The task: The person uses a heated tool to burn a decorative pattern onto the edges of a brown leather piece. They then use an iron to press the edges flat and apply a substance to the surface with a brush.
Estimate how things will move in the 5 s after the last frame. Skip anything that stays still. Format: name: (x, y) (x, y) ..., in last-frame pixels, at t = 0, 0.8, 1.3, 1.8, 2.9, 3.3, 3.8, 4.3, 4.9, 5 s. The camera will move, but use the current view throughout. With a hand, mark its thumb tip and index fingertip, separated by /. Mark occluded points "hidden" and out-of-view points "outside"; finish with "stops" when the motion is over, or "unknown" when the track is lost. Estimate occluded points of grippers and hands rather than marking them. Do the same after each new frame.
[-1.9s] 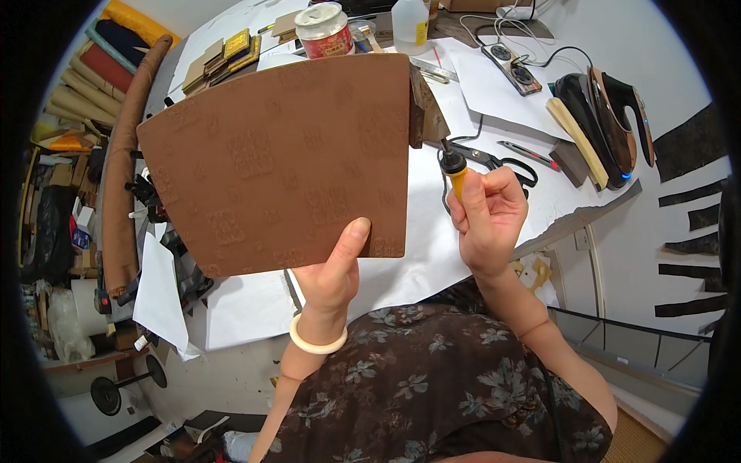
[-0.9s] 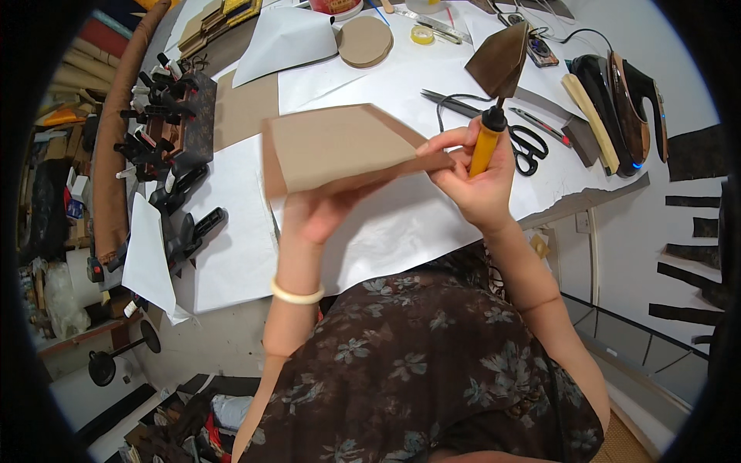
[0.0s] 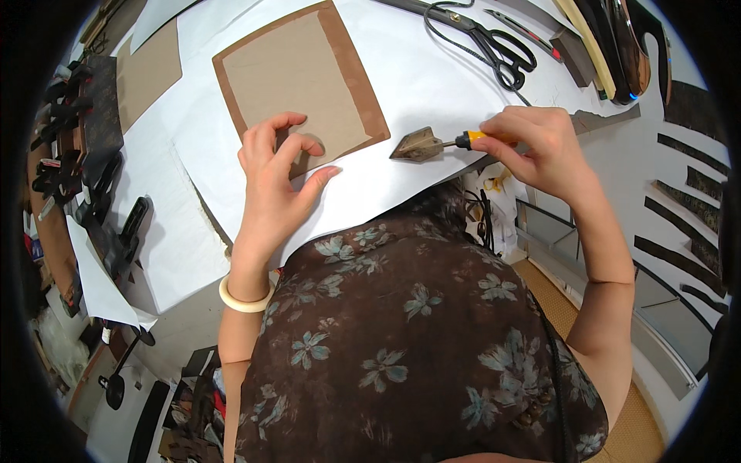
small heating tool with yellow handle: (461, 141) (440, 128) (443, 117) (415, 122) (426, 117) (406, 119) (402, 127) (379, 137) (378, 145) (374, 147)
left hand: (331, 173)/(314, 157) (337, 157)/(322, 159) (342, 147)/(329, 150) (343, 147)/(329, 149) (331, 155)/(317, 159) (331, 153)/(318, 158) (317, 174)/(305, 169) (309, 166)/(299, 166) (302, 170)/(292, 169) (302, 170)/(294, 170)
right hand: (476, 145)/(492, 134) (453, 132)/(479, 132) (457, 112)/(478, 109) (428, 117)/(457, 109) (446, 111)/(464, 104) (427, 116)/(454, 108) (424, 126)/(431, 114) (400, 135)/(407, 125) (400, 146)/(416, 135) (392, 149)/(417, 138)

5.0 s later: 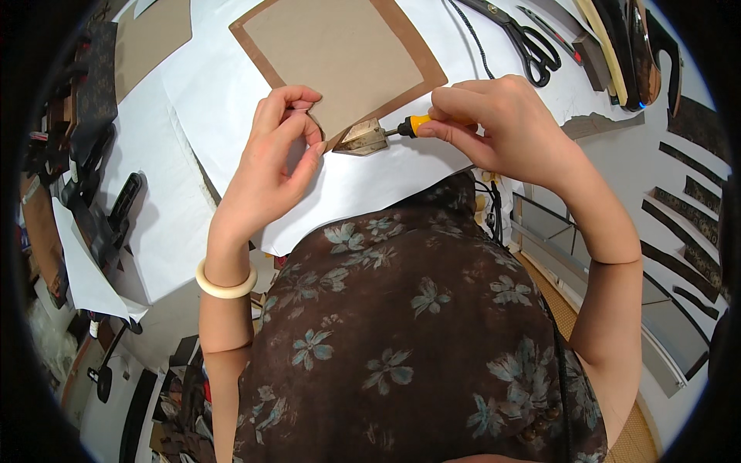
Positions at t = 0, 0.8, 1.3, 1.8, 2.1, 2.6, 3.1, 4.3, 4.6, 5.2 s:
brown leather panel with tan backing: (338, 60) (346, 56) (345, 55) (341, 52) (343, 44) (337, 38) (337, 38) (321, 59) (308, 59) (308, 59)
small heating tool with yellow handle: (406, 127) (404, 144) (401, 131) (464, 96) (499, 67) hidden hidden hidden hidden hidden
black and copper cordless iron: (652, 56) (652, 56) (652, 56) (652, 56) (652, 56) (652, 56) (652, 56) hidden (445, 49) (422, 104)
left hand: (319, 148)/(311, 147) (317, 138)/(319, 131) (309, 115)/(323, 98) (339, 143)/(331, 94) (334, 149)/(332, 100) (351, 149)/(345, 96) (346, 155)/(338, 103) (271, 136)/(281, 92) (274, 127)/(285, 88) (271, 122)/(291, 88)
right hand: (426, 131)/(453, 122) (422, 149)/(443, 147) (418, 131)/(452, 135) (474, 100)/(503, 106) (512, 70)/(531, 75) unknown

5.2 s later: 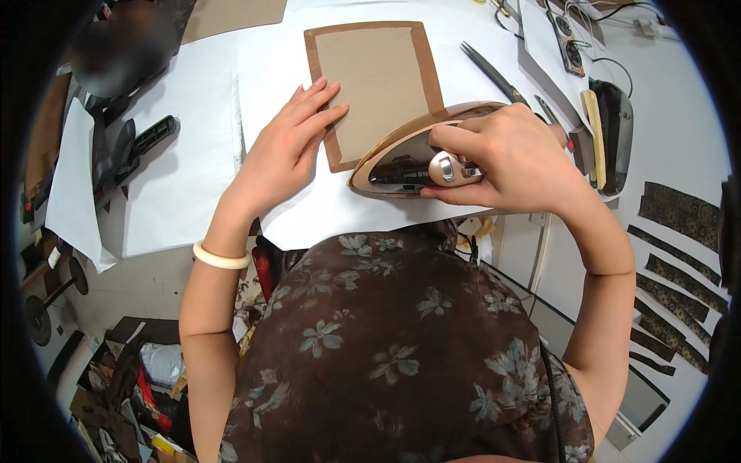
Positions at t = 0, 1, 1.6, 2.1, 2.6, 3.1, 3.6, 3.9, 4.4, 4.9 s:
brown leather panel with tan backing: (374, 88) (374, 88) (374, 129) (365, 136) (361, 127) (345, 108) (336, 76) hidden hidden hidden
black and copper cordless iron: (440, 156) (456, 155) (531, 119) (604, 86) (576, 55) (571, 118) (565, 132) (555, 132) (556, 142) (552, 150)
left hand: (319, 128)/(346, 107) (322, 156)/(343, 113) (349, 207)/(361, 184) (465, 0)/outside (497, 65)/(504, 44) (485, 38)/(494, 4) (458, 59)/(454, 16) (442, 69)/(429, 34) (431, 74)/(392, 52) (423, 93)/(380, 69)
right hand: (433, 191)/(454, 151) (453, 167)/(475, 132) (572, 147)/(583, 125) (690, 187)/(657, 117) (692, 141)/(635, 70) (672, 108)/(635, 99) (669, 112)/(630, 106) (658, 97)/(629, 118) (652, 92)/(623, 117) (650, 95)/(624, 124)

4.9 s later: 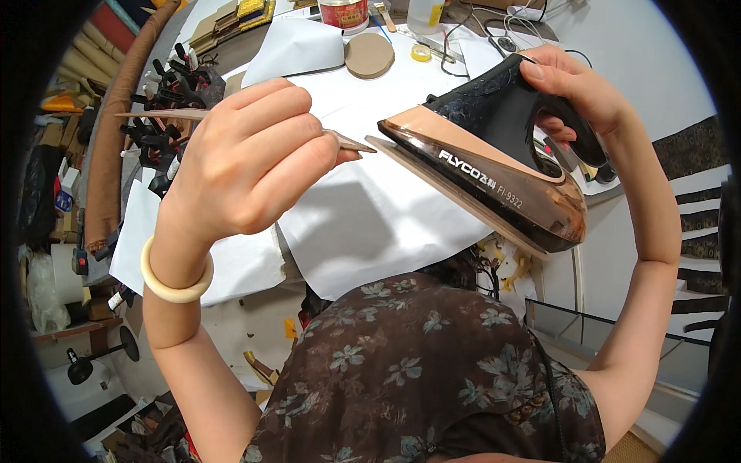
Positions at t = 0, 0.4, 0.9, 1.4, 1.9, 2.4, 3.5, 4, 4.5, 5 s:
brown leather panel with tan backing: (203, 116) (214, 109) (295, 124) (339, 172) (339, 172) (339, 172) (342, 196) (357, 198) (344, 186) (357, 93)
black and copper cordless iron: (492, 156) (482, 159) (476, 126) (423, 195) (393, 196) (388, 197) (421, 183) (460, 137) (489, 103) (518, 92)
left hand: (339, 153)/(304, 150) (341, 158)/(312, 157) (367, 169)/(354, 172) (316, 188)/(318, 179) (269, 187)/(277, 175) (296, 166)/(283, 158) (363, 241)/(339, 200) (364, 167)/(344, 149) (379, 132)/(357, 130) (348, 123)/(349, 118)
right hand: (511, 62)/(522, 100) (492, 74)/(509, 106) (477, 64)/(492, 83) (406, 187)/(407, 164) (393, 191)/(390, 163) (384, 184)/(389, 158) (406, 137)/(406, 121) (484, 110)/(482, 89) (573, 79)/(524, 71) (622, 135)/(567, 92)

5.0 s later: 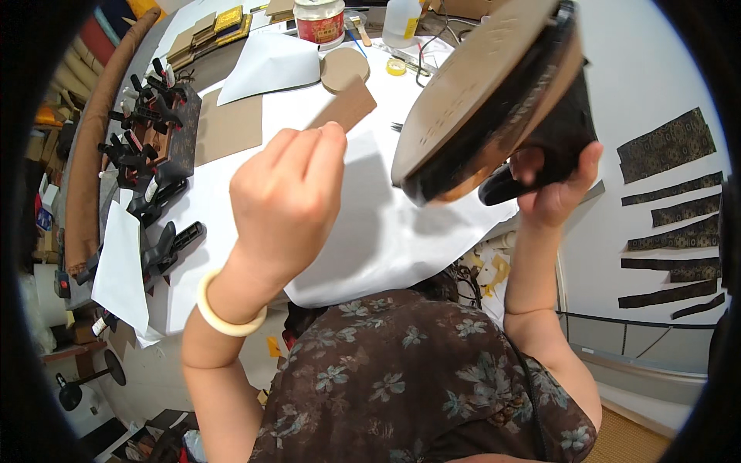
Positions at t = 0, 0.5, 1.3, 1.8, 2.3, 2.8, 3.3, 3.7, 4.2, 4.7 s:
brown leather panel with tan backing: (338, 113) (296, 119) (322, 126) (320, 123) (326, 122) (346, 155) (362, 225) (337, 191) (353, 161) (328, 125)
black and copper cordless iron: (498, 106) (560, 148) (558, 148) (566, 148) (564, 151) (614, 136) (592, 110) (586, 122) (586, 113) (586, 113)
flat glue brush: (362, 31) (362, 31) (362, 31) (362, 31) (362, 31) (362, 31) (362, 31) (362, 31) (360, 27) outside
left hand: (329, 144)/(330, 139) (347, 143)/(357, 138) (349, 169)/(368, 138) (365, 172)/(397, 129) (364, 174)/(415, 132) (325, 161)/(337, 119) (307, 171)/(315, 175) (301, 135)/(306, 143) (318, 126)/(327, 123) (297, 95)/(310, 88)
right hand: (601, 145)/(546, 105) (625, 266)/(592, 161) (625, 251)/(598, 167) (637, 265)/(620, 173) (624, 276)/(614, 183) (659, 208)/(653, 166) (609, 87)/(609, 94) (585, 77)/(592, 74) (365, 40)/(370, 42) (403, 4)/(407, 5)

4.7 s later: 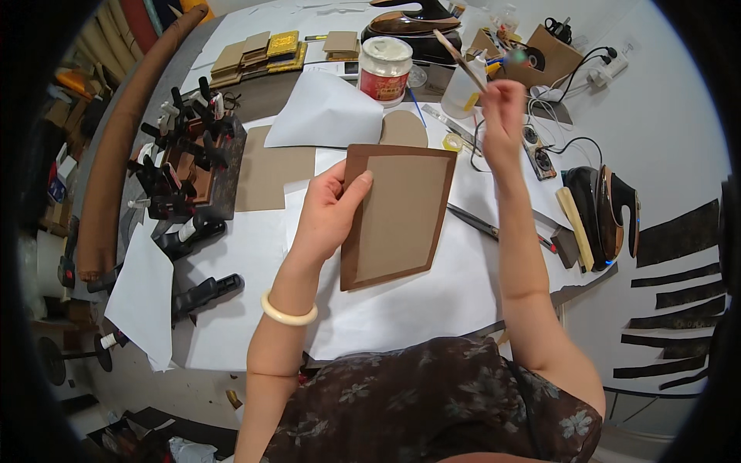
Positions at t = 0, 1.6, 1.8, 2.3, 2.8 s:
brown leather panel with tan backing: (396, 214) (407, 234) stops
flat glue brush: (461, 61) (445, 215) stops
left hand: (367, 175)/(380, 166) (393, 219)/(400, 212) stops
right hand: (484, 89)/(485, 87) (488, 216)/(494, 195) stops

